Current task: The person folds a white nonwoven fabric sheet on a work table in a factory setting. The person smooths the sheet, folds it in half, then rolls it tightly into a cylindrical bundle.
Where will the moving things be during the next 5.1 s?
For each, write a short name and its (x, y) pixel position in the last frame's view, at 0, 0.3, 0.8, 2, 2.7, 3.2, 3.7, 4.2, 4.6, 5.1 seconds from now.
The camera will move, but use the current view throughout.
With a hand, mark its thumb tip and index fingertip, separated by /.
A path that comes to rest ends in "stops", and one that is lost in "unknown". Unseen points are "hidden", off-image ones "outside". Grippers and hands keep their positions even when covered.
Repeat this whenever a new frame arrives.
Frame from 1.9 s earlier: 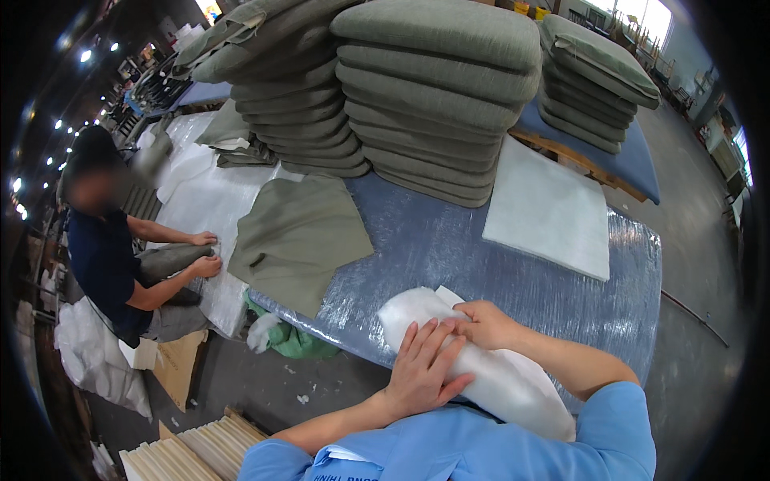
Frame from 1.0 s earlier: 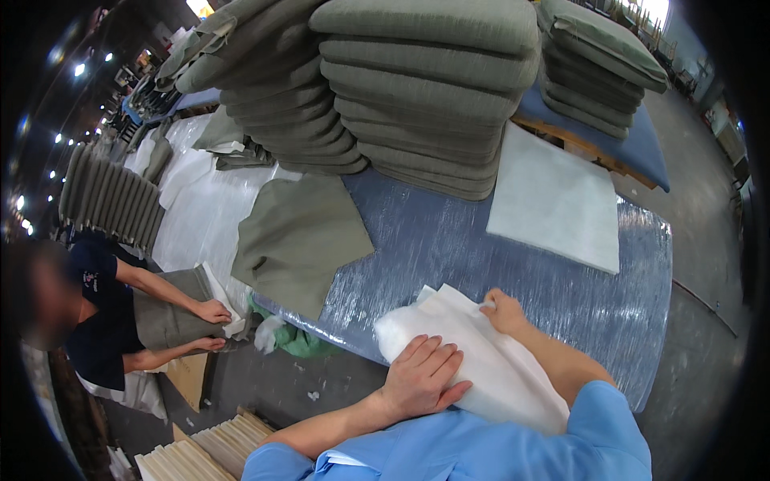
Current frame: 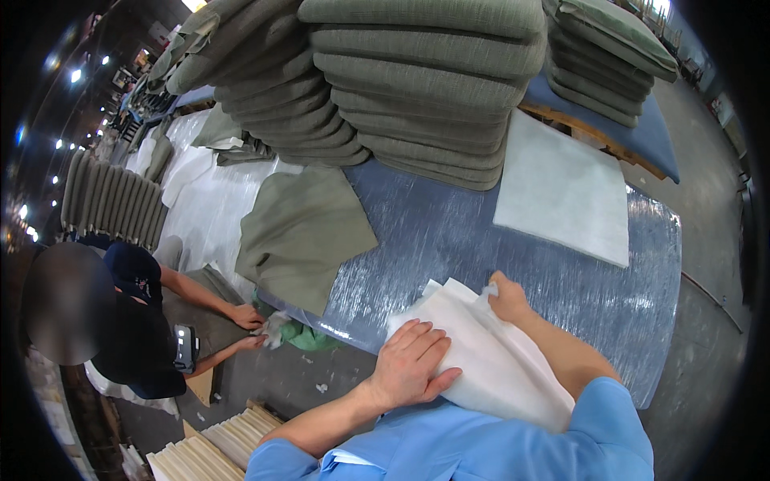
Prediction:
white batting-wrapped foam pad: (486, 357) (489, 362) (482, 364) (478, 360) (475, 361) (473, 360) (475, 369) (471, 366) (482, 359) (475, 341)
left hand: (456, 370)/(448, 341) (459, 366)/(449, 339) (484, 361)/(461, 350) (482, 352)/(469, 350) (481, 340)/(484, 307) (416, 310)/(422, 284) (413, 312)/(417, 315) (416, 339)/(421, 328) (437, 332)/(440, 325) (368, 299)/(382, 283)
right hand: (487, 292)/(490, 286) (443, 326)/(444, 318) (472, 333)/(474, 324) (479, 338)/(479, 331) (483, 335)/(476, 315) (480, 338)/(478, 332) (427, 307)/(430, 315) (431, 311)/(435, 324) (439, 305)/(445, 314) (479, 309)/(475, 303)

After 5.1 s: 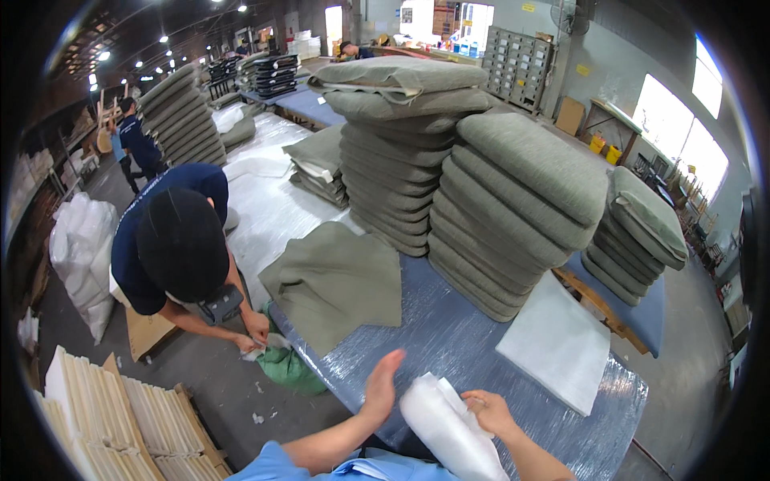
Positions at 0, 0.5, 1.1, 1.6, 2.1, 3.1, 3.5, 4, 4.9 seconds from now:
white batting-wrapped foam pad: (452, 428) (476, 423) (485, 367) (486, 393) (512, 399) (511, 392) stops
left hand: (392, 358)/(404, 353) (461, 388)/(477, 387) (475, 390)/(481, 370) (493, 435)/(505, 416) (504, 469)/(515, 449) outside/(519, 450) outside/(517, 450) outside/(517, 449) outside/(507, 451)
right hand: (467, 403)/(464, 398) (475, 395)/(471, 387) (496, 400)/(496, 387) (499, 435)/(495, 424) outside/(511, 475) outside/(518, 476) outside/(521, 475) outside (529, 401)/(526, 403)

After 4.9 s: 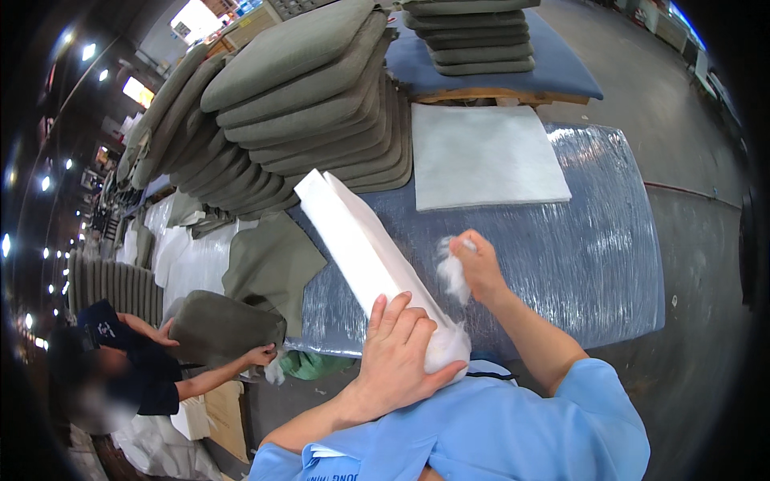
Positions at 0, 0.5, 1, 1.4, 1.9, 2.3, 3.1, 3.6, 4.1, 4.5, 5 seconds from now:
white batting-wrapped foam pad: (379, 267) (383, 261) (382, 262) (385, 255) (384, 255) (394, 249) (385, 248) (379, 249) (375, 259) (368, 275) (367, 274)
wad of white fiber: (454, 272) (458, 326) (486, 329) (466, 324) (495, 310) (477, 346) (478, 341) (478, 333) (470, 338) (480, 319) (469, 326)
left hand: (456, 364)/(433, 325) (456, 359)/(434, 288) (450, 353)/(424, 280) (452, 378)/(433, 274) (447, 374)/(460, 274) (432, 334)/(456, 304) (442, 314)/(443, 306) (443, 306)/(446, 284) (461, 367)/(424, 299) (439, 370)/(409, 310) (442, 361)/(411, 312)
right hand: (451, 247)/(450, 250) (441, 337)/(441, 331) (462, 328)/(455, 314) (447, 329)/(445, 325) (476, 308)/(478, 291) (464, 359)/(476, 340) (453, 342)/(464, 333) (453, 332)/(454, 329) (440, 342)/(438, 339) (451, 335)/(444, 311) (439, 307)/(443, 307)

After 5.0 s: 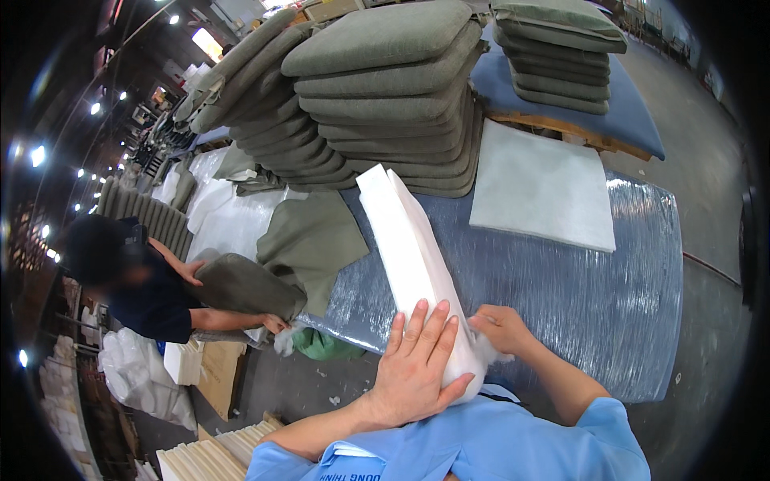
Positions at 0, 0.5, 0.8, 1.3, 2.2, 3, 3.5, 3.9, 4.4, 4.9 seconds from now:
white batting-wrapped foam pad: (415, 274) (450, 272) (446, 273) (470, 311) (454, 326) (433, 326) (437, 327) stops
wad of white fiber: (494, 349) hidden hidden hidden (459, 293) (444, 292) (439, 288) (463, 270) (467, 320) (455, 274)
left hand: (467, 376)/(452, 322) (424, 292)/(404, 253) (438, 283)/(446, 267) (417, 332)/(407, 305) (398, 270)/(399, 262) (391, 326)/(391, 311) (426, 332)/(426, 309) (429, 329)/(429, 307) (422, 329)/(405, 306) (432, 343)/(435, 323)
right hand: (472, 323)/(475, 324) (464, 244)/(455, 238) (451, 249)/(442, 247) (476, 284)/(471, 283) (400, 295)/(418, 274) (391, 286)/(405, 283) (385, 270)/(398, 276) (441, 246)/(443, 248) (418, 303)/(430, 302) (430, 257)/(422, 252)

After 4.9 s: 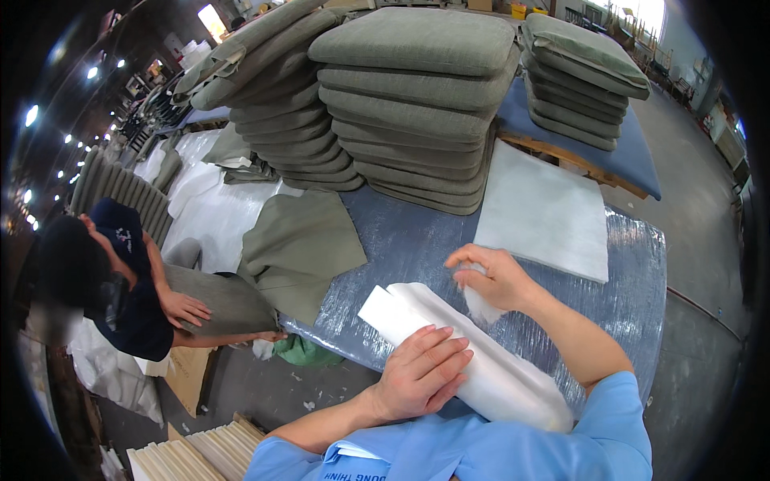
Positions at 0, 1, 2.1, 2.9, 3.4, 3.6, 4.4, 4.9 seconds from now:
white batting-wrapped foam pad: (472, 361) (476, 365) (479, 370) (490, 366) (520, 362) (537, 364) (523, 374) (538, 369)
wad of white fiber: (480, 301) hidden (511, 347) (541, 387) (592, 360) (608, 423) (586, 390) (507, 406)
left hand: (462, 373)/(469, 354) (442, 325)/(455, 304) (478, 370)/(476, 358) (497, 367)/(495, 363) (521, 355)/(531, 337) (544, 409)/(564, 363) (542, 400)/(541, 392) (526, 428)/(567, 394)
right hand: (456, 281)/(448, 274) (464, 319)/(465, 316) (484, 317)/(493, 323) (507, 372)/(509, 374) (579, 340)/(580, 329) (591, 402)/(596, 375) (580, 377)/(585, 353) (505, 394)/(535, 366)

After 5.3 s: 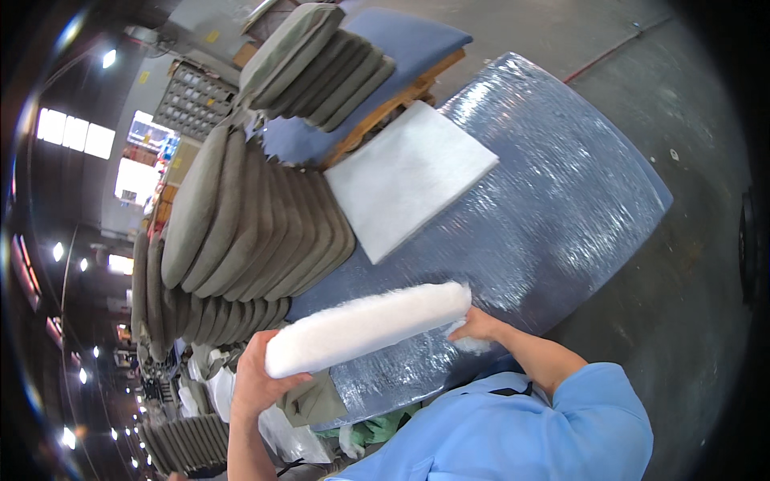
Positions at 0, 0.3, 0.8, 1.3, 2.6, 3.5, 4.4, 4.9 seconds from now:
white batting-wrapped foam pad: (367, 329) (327, 335) (351, 331) (341, 374) (352, 403) (344, 397) (348, 385) (360, 392)
wad of white fiber: (470, 340) (428, 331) (456, 384) (401, 393) (318, 372) (334, 363) (360, 359) (378, 356)
left hand: (312, 379)/(282, 338) (265, 380)/(243, 351) (301, 371)/(292, 340) (350, 375)/(328, 347) (305, 388)/(308, 388) (308, 390)/(296, 378) (339, 384)/(332, 372) (347, 378)/(341, 376)
right hand: (448, 339)/(443, 301) (404, 325)/(403, 298) (418, 353)/(416, 308) (363, 374)/(359, 343) (313, 390)/(323, 384) (333, 384)/(341, 373) (368, 385)/(372, 370) (373, 376)/(383, 362)

